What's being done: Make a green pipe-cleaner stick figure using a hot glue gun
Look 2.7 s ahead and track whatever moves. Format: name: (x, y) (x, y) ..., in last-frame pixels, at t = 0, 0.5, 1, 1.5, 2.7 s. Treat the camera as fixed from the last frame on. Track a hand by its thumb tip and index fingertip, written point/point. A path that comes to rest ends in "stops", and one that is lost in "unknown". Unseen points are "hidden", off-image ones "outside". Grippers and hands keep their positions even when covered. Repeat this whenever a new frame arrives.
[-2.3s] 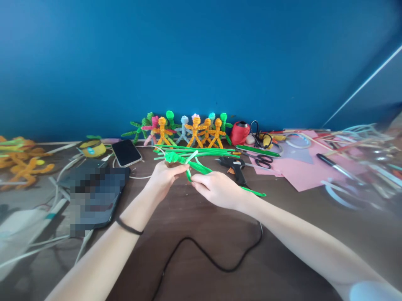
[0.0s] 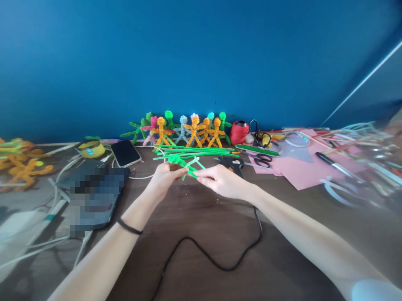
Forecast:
green pipe-cleaner figure with white crosspiece: (188, 167) (195, 170) (199, 172) (191, 162) (194, 165)
single green pipe cleaner: (194, 175) (248, 193) (206, 163) (242, 187) hidden
left hand: (191, 169)/(185, 175) (196, 173)/(190, 176) (199, 175)/(194, 178) (194, 166)/(190, 164) (196, 168)/(194, 168)
right hand: (198, 180)/(189, 181) (206, 161)/(201, 165) (204, 162)/(199, 167) (194, 179)/(189, 182) (195, 175)/(192, 179)

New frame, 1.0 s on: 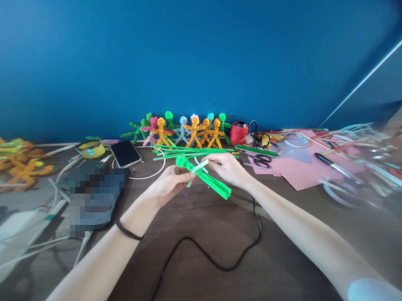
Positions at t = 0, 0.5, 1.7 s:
green pipe-cleaner figure with white crosspiece: (199, 172) (191, 163) (194, 165)
single green pipe cleaner: (206, 164) (242, 188) hidden
left hand: (199, 176)/(194, 178) (195, 166)/(190, 165) (196, 168)/(194, 169)
right hand: (204, 163)/(199, 167) (194, 180)/(189, 182) (195, 175)/(192, 180)

